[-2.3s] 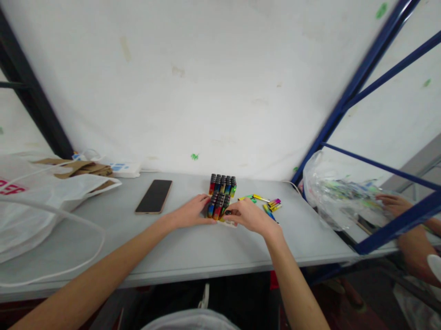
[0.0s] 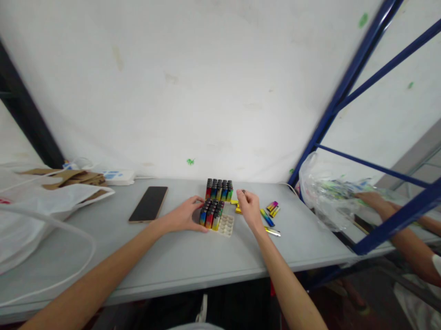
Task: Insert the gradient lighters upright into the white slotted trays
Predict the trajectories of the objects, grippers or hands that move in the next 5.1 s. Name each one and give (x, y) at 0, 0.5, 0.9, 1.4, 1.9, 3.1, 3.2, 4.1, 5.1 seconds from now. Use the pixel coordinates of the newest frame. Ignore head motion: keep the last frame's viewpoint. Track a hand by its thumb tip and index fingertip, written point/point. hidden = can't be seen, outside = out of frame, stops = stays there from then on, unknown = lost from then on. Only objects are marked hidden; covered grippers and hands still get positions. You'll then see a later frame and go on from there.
silver-gold gradient lighter: hidden (234, 194) (226, 211) (226, 211) (226, 212) (226, 212) (226, 212) (226, 212) hidden
green-gold gradient lighter: (245, 206) (245, 206) (245, 206) (245, 206) (245, 206) (247, 195) (246, 195) (241, 196) (226, 213)

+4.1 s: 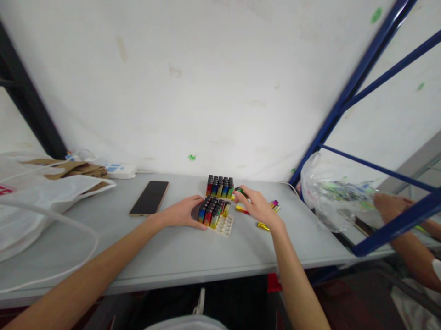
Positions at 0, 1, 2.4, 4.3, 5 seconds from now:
green-gold gradient lighter: (242, 193) (226, 210) stops
magenta-gold gradient lighter: (274, 204) (274, 204) hidden (242, 195) (240, 199)
right hand: (235, 192)/(238, 202) (226, 211)/(234, 220) unknown

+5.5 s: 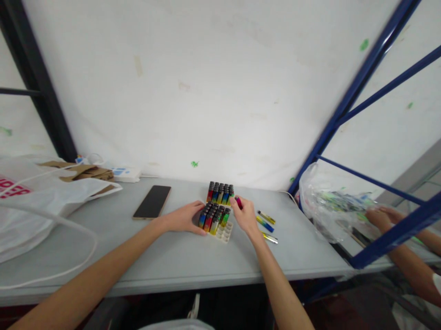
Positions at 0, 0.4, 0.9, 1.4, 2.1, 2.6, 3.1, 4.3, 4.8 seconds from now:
magenta-gold gradient lighter: (239, 204) (237, 215) (225, 219) stops
silver-gold gradient lighter: (267, 217) (267, 217) (267, 217) (267, 217) (263, 212) (255, 204) (240, 200) (240, 202) (236, 222)
right hand: (231, 197)/(237, 210) (230, 207)/(236, 216) (224, 225)/(226, 229) (222, 227)/(237, 235) (259, 210)/(258, 206) (248, 199)/(248, 202) (236, 192)/(235, 202) (233, 196)/(241, 209) (228, 213)/(234, 221)

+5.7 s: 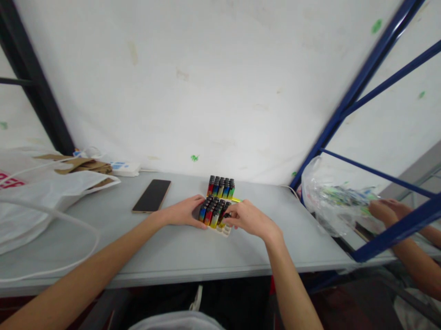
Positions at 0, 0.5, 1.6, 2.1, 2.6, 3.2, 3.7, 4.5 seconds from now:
blue-gold gradient lighter: (268, 218) (268, 218) (253, 189) (251, 188) (249, 189) (229, 220) (222, 220) (221, 221)
right hand: (224, 222)/(226, 226) (252, 195)/(252, 202) (251, 185)/(250, 185) (245, 181)/(247, 194) (242, 183)/(243, 194) (227, 225)/(228, 225) (221, 224)/(230, 230) (228, 220)/(238, 229)

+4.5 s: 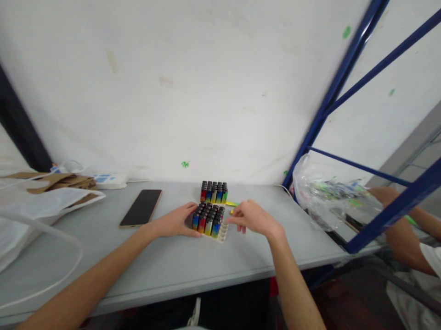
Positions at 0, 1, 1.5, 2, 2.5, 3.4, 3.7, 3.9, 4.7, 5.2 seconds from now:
green-gold gradient lighter: (232, 204) (246, 192) (237, 204) (236, 199) (235, 211) (227, 217) stops
red-gold gradient lighter: (241, 216) (241, 216) (241, 216) (241, 216) (241, 216) (239, 216) (238, 216) (239, 209) (243, 196) (243, 194)
right hand: (222, 226)/(233, 235) (248, 184)/(246, 186) (236, 190)/(239, 204) (235, 185)/(228, 200) (229, 209)/(232, 211) (227, 220)/(229, 214) (241, 221)/(242, 217) (238, 213)/(240, 211) (239, 190)/(239, 192) (235, 188)/(240, 200)

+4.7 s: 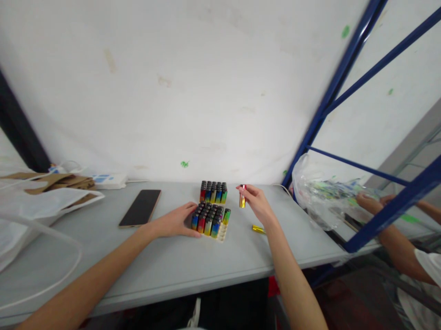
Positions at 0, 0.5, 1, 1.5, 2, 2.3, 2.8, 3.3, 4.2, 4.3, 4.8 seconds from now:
red-gold gradient lighter: (243, 196) (242, 194) (236, 206) (229, 221) (225, 220) stops
silver-gold gradient lighter: (259, 229) (259, 229) (259, 229) (259, 229) (259, 229) (259, 229) (253, 208) (246, 197) (236, 195) (234, 192) (225, 224)

